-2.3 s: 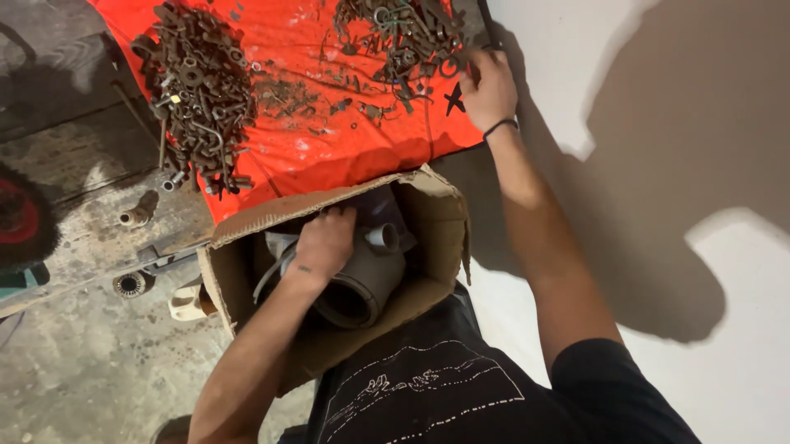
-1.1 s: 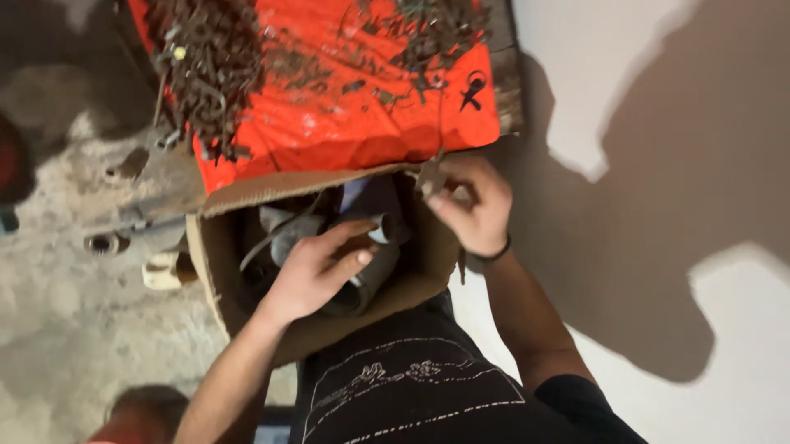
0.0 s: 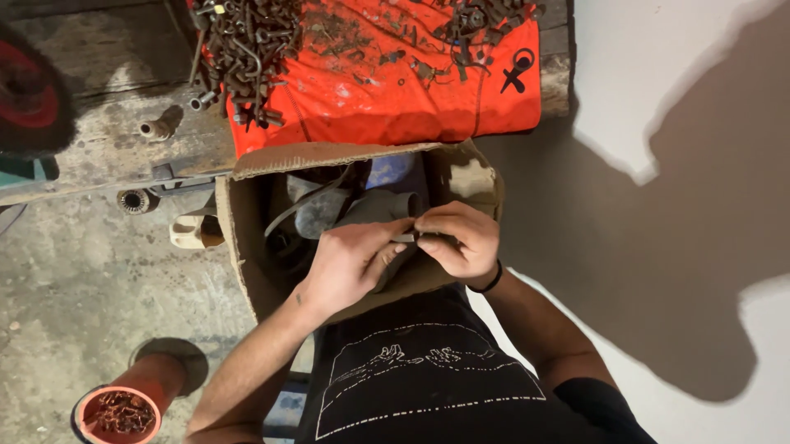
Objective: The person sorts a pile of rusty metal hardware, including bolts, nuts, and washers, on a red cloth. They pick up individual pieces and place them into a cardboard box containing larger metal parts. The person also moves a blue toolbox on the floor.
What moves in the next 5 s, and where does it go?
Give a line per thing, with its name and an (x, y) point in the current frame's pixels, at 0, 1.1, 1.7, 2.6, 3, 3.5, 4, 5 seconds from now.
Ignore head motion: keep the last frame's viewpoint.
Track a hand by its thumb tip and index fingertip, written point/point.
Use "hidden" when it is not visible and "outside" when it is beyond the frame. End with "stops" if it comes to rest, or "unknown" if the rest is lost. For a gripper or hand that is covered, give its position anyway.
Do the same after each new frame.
small flat metal plate: (407, 236) (382, 226) hidden hidden hidden hidden hidden hidden
black rubber ring: (523, 59) (523, 59) (523, 59) (523, 59) (523, 59) (525, 55) (449, 177) (464, 161)
left hand: (401, 247)/(407, 221) (366, 239)/(380, 213) (365, 227)/(371, 197) (268, 188)/(243, 153) stops
right hand: (418, 238)/(424, 222) (465, 199)/(463, 195) (461, 171)/(463, 166) (542, 68)/(533, 71) (540, 53)/(542, 54) (513, 71)/(525, 63) (450, 172)/(455, 164) (468, 154)/(469, 149)

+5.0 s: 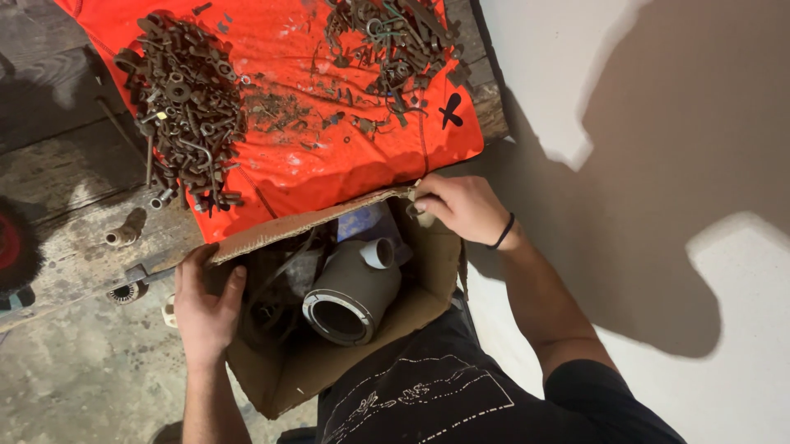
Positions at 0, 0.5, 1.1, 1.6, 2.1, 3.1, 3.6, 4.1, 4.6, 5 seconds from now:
black rubber ring: (416, 207) (454, 116) (454, 117) (454, 117) hidden hidden hidden hidden hidden hidden
right hand: (420, 198)/(420, 192) (465, 107)/(467, 102) (421, 100)/(413, 89) (425, 200)/(416, 189) (393, 99)/(406, 91) (408, 95)/(411, 82) (463, 124)/(468, 115) (395, 112)/(401, 104) (419, 181)/(419, 170) (378, 148)/(383, 104)

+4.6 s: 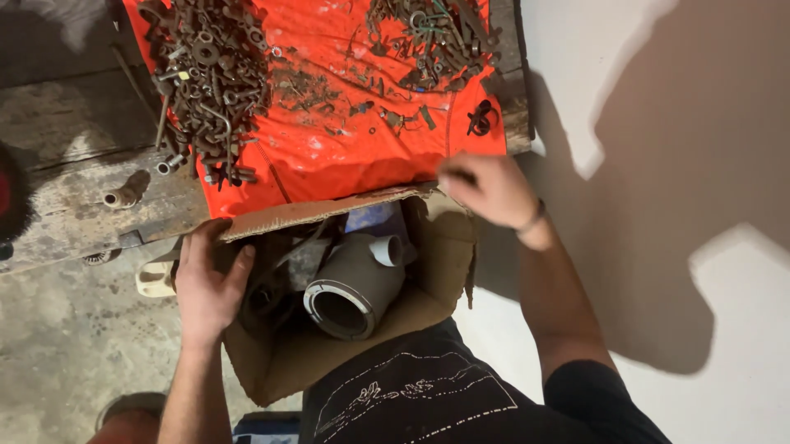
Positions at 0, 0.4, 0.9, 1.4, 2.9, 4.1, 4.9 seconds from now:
left hand: (247, 249)/(223, 221) (250, 249)/(227, 221) (250, 249)/(228, 220) (249, 250)/(226, 221) (369, 189)/(377, 171) (392, 286)/(393, 274) (407, 301)/(413, 277)
right hand: (443, 184)/(443, 172) (401, 143)/(413, 100) (416, 118)/(419, 106) (436, 214)/(417, 192) (403, 91)/(399, 81) (378, 56)/(383, 47) (463, 230)/(462, 219)

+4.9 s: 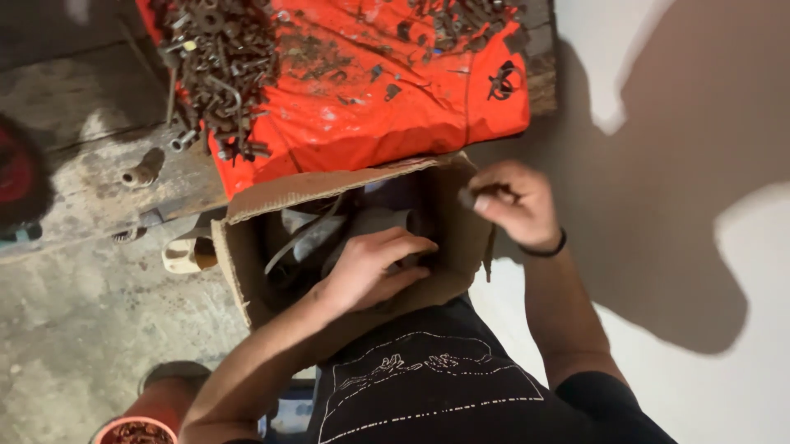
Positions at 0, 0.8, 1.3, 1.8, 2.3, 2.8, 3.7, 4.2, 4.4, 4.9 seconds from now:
rusty bolt with round washer: (469, 197) (462, 300) (470, 306) (463, 302) (462, 291) (469, 289) hidden hidden hidden hidden
long flat metal strip: hidden hidden hidden hidden hidden hidden outside outside outside (534, 11)
left hand: (423, 273)/(429, 248) (459, 322)/(462, 285) (457, 324)/(472, 288) (449, 321)/(463, 291) (461, 312)/(461, 277) (459, 304)/(461, 297) (416, 287)/(423, 272) (392, 285)/(395, 270) stops
right hand: (481, 198)/(481, 187) (468, 301)/(487, 286) (480, 312)/(499, 294) (479, 310)/(490, 293) (468, 295)/(483, 280) (460, 281)/(481, 281) (484, 96)/(486, 90) outside outside (534, 45)/(529, 41)

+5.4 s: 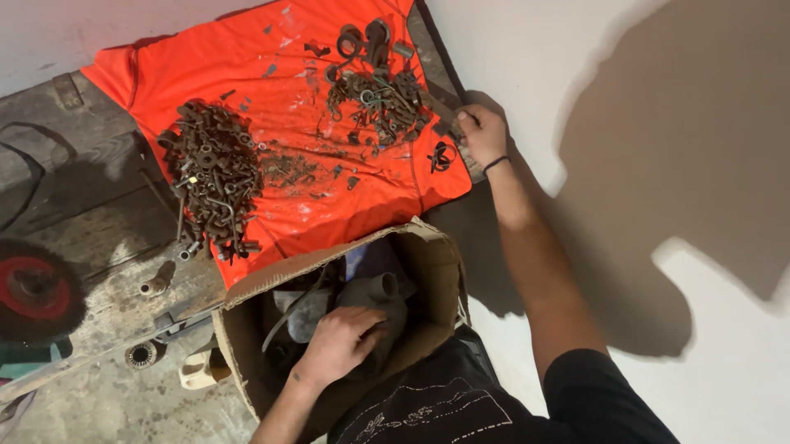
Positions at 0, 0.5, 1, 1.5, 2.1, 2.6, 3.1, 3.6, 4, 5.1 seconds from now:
long flat metal strip: (441, 111) (463, 62) (436, 87) (426, 58) hidden hidden hidden hidden hidden hidden
rusty metal bracket: (377, 48) (377, 48) (377, 48) (377, 48) (377, 48) (377, 48) (375, 47) (390, 70) (417, 77) hidden
right hand: (462, 114)/(458, 113) (475, 93)/(471, 92) (451, 94)/(451, 87) (435, 92)/(430, 77) (440, 105)/(439, 93) (437, 99)/(431, 89) (371, 68)/(379, 17) (392, 95)/(404, 41) (418, 100)/(433, 56) (362, 101)/(360, 73)

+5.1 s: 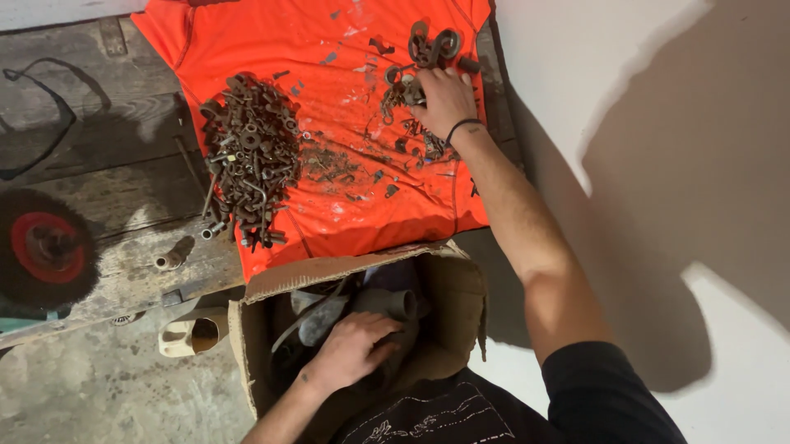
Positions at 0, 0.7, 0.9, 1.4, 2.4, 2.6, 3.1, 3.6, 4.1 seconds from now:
cardboard box: (358, 333) (358, 333) (358, 333) (358, 333) (385, 317) (381, 322) (367, 336) stops
left hand: (393, 350)/(397, 330) (393, 351)/(396, 329) (392, 352)/(395, 329) (379, 349)/(390, 321) (409, 138)/(401, 121) (399, 154)/(399, 145) (366, 339)/(385, 308) (313, 287)/(311, 278) (316, 281)/(315, 271)
right hand: (413, 109)/(419, 80) (427, 108)/(427, 91) (418, 107)/(422, 81) (419, 138)/(423, 120) (433, 252)/(433, 242) (432, 254)/(431, 243) (452, 203)/(452, 195) (409, 170)/(415, 165) (436, 259)/(424, 253)

